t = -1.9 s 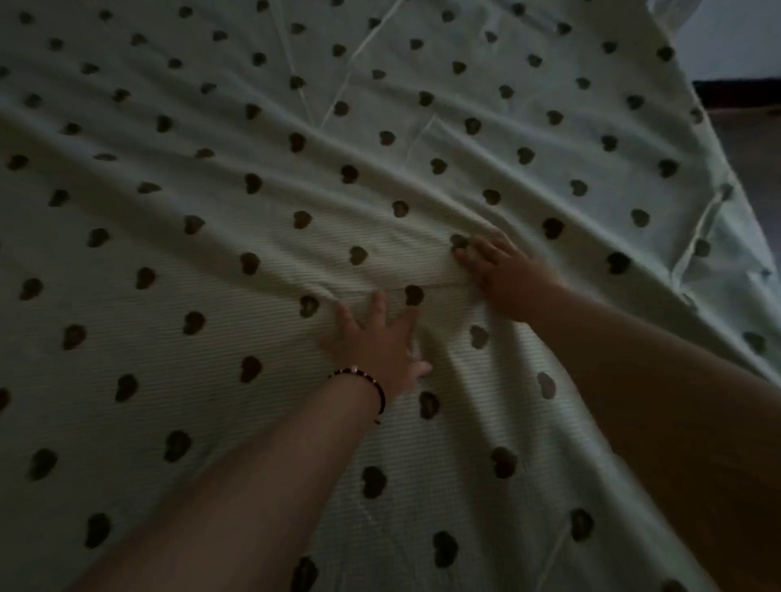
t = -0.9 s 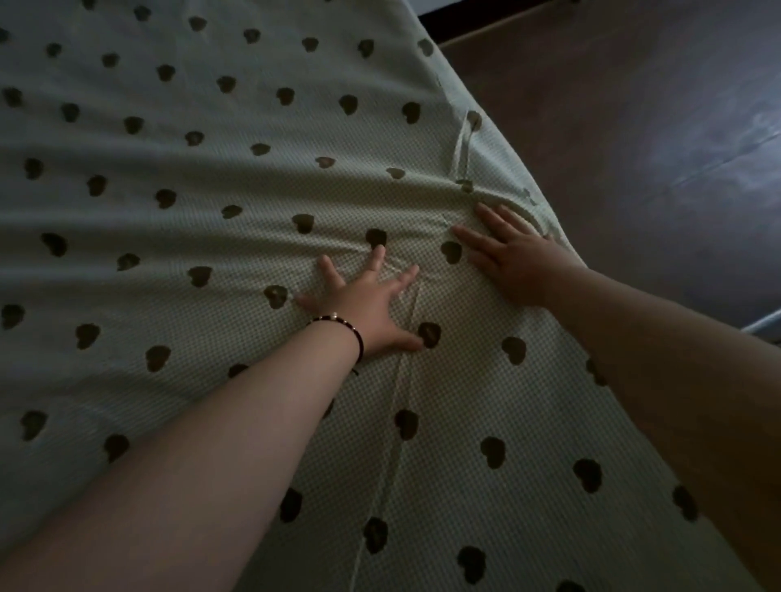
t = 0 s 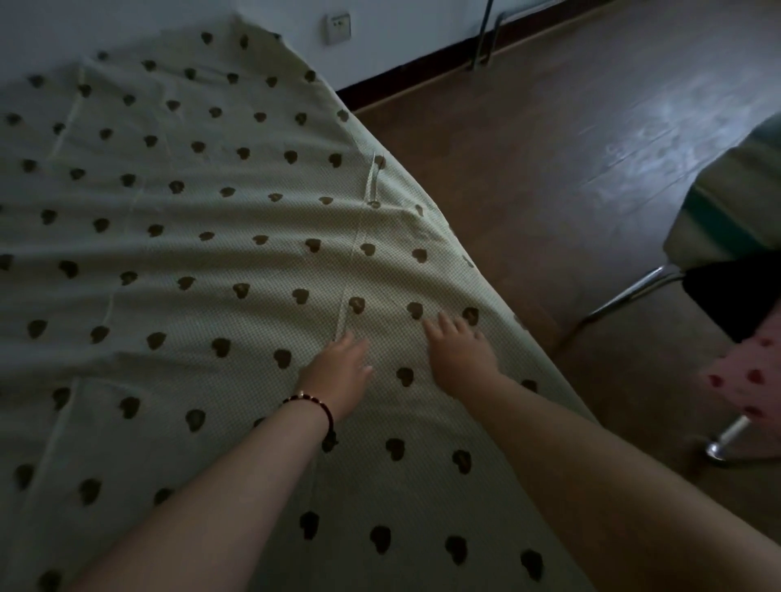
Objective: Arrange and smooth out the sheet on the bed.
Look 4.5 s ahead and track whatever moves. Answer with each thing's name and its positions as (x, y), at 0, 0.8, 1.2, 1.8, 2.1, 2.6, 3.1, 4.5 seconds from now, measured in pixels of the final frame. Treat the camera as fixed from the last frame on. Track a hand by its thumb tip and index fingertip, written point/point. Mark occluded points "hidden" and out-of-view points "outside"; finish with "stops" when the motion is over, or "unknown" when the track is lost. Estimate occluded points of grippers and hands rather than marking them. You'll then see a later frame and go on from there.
heart-patterned bed sheet: (207, 281) (156, 411) (274, 340) (276, 341) (299, 363) (372, 332) (416, 306) (141, 312)
left hand: (370, 362)/(366, 336) (386, 483)/(351, 434) (444, 386)/(381, 357) (447, 387)/(385, 362) (447, 391)/(387, 362) (453, 385)/(395, 359) (501, 325)/(487, 305) (345, 339)/(306, 347)
right hand: (440, 359)/(429, 311) (473, 498)/(440, 457) (486, 367)/(449, 353) (463, 320)/(428, 307) (467, 323)/(426, 309) (518, 366)/(486, 352) (548, 401)/(518, 368) (371, 302)/(326, 299)

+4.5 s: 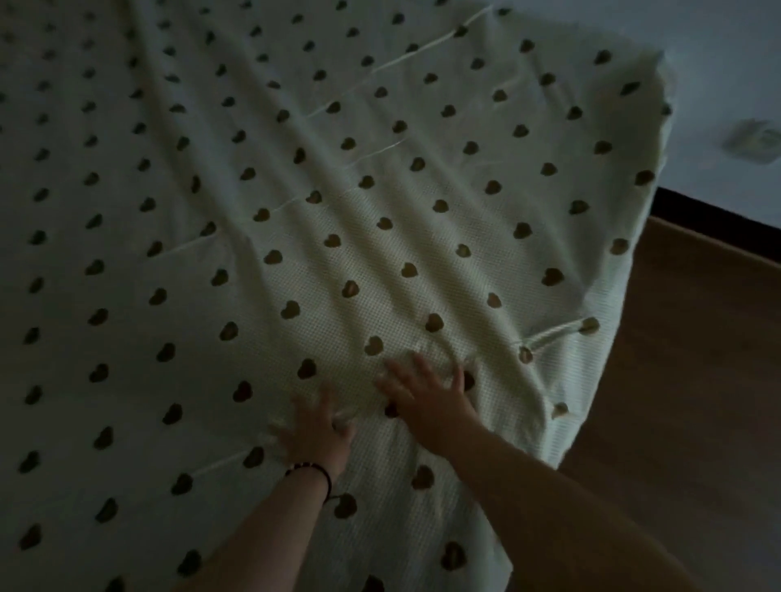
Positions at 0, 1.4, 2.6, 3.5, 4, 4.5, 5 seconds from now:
heart-patterned bed sheet: (269, 244) (310, 193) (412, 281) (470, 269) (529, 310) (559, 324) (582, 331)
left hand: (352, 420)/(328, 384) (445, 320)/(403, 270) (573, 367)/(540, 332) (573, 350)/(543, 338) (570, 358)/(548, 350) (572, 403)/(565, 398) (578, 390)/(593, 392)
right hand: (408, 421)/(380, 376) (482, 291)/(442, 265) (585, 348)/(548, 335) (579, 344)/(551, 338) (568, 341)/(550, 334) (594, 332)/(579, 337) (584, 346)/(607, 338)

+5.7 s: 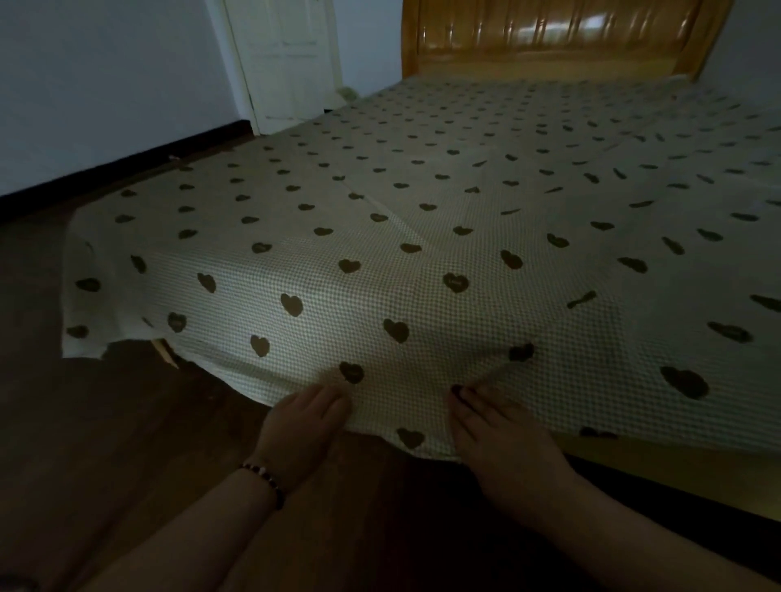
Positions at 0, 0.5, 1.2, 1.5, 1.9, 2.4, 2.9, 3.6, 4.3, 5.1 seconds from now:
heart-patterned bed sheet: (464, 195) (495, 210) (632, 195) (656, 182) (679, 195) (687, 218) (729, 216) (752, 206) (766, 213) outside
left hand: (336, 415)/(345, 398) (390, 424)/(390, 393) (654, 402)/(659, 396) (689, 396)/(671, 391) (760, 484)/(780, 458) outside outside/(780, 472) outside outside outside
right hand: (470, 452)/(463, 417) (461, 426)/(457, 409) (707, 437)/(715, 391) (779, 448)/outside outside outside outside outside outside outside

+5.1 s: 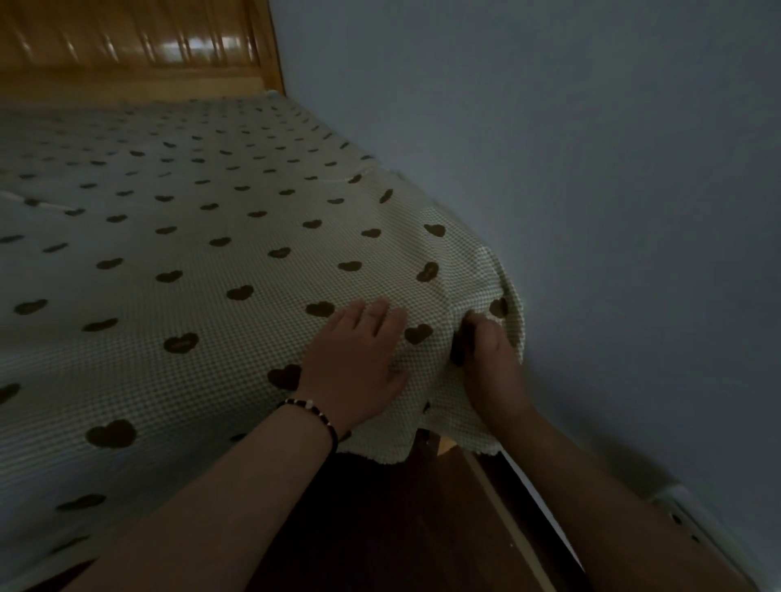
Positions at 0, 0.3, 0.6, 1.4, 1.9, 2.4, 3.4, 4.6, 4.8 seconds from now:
heart-patterned bed sheet: (183, 232) (189, 230) (176, 226) (19, 209) outside outside outside (142, 270) (142, 270)
left hand: (406, 374)/(391, 312) (412, 374)/(410, 306) (398, 369)/(403, 306) (274, 329)/(276, 286) outside outside outside outside unknown
right hand: (460, 342)/(465, 317) (496, 363)/(483, 332) (419, 311)/(425, 276) (303, 289)/(309, 251) (244, 313)/(259, 284) (137, 325)/(168, 307) (121, 342)/(136, 310) outside unknown

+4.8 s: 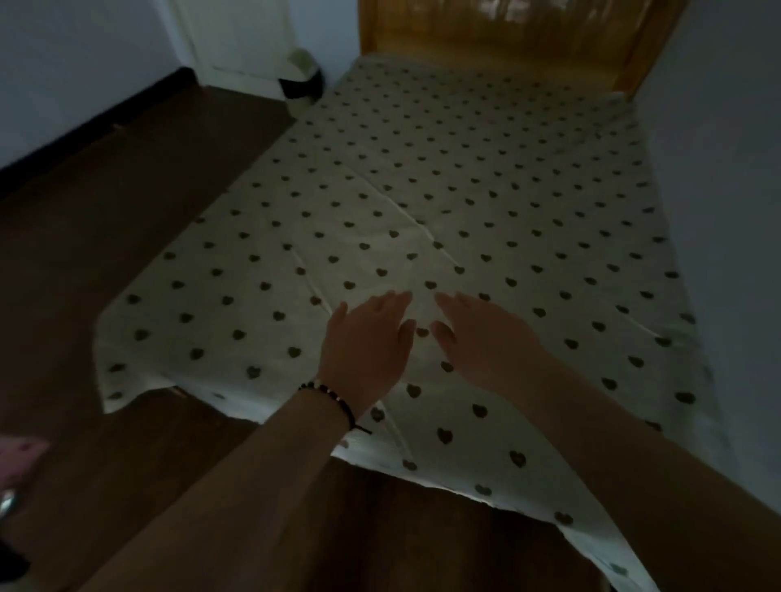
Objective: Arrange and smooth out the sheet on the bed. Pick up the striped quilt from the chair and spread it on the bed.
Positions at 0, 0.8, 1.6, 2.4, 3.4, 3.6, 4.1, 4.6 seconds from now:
left hand: (406, 313)/(403, 279) outside unknown
right hand: (431, 316)/(433, 286) outside unknown

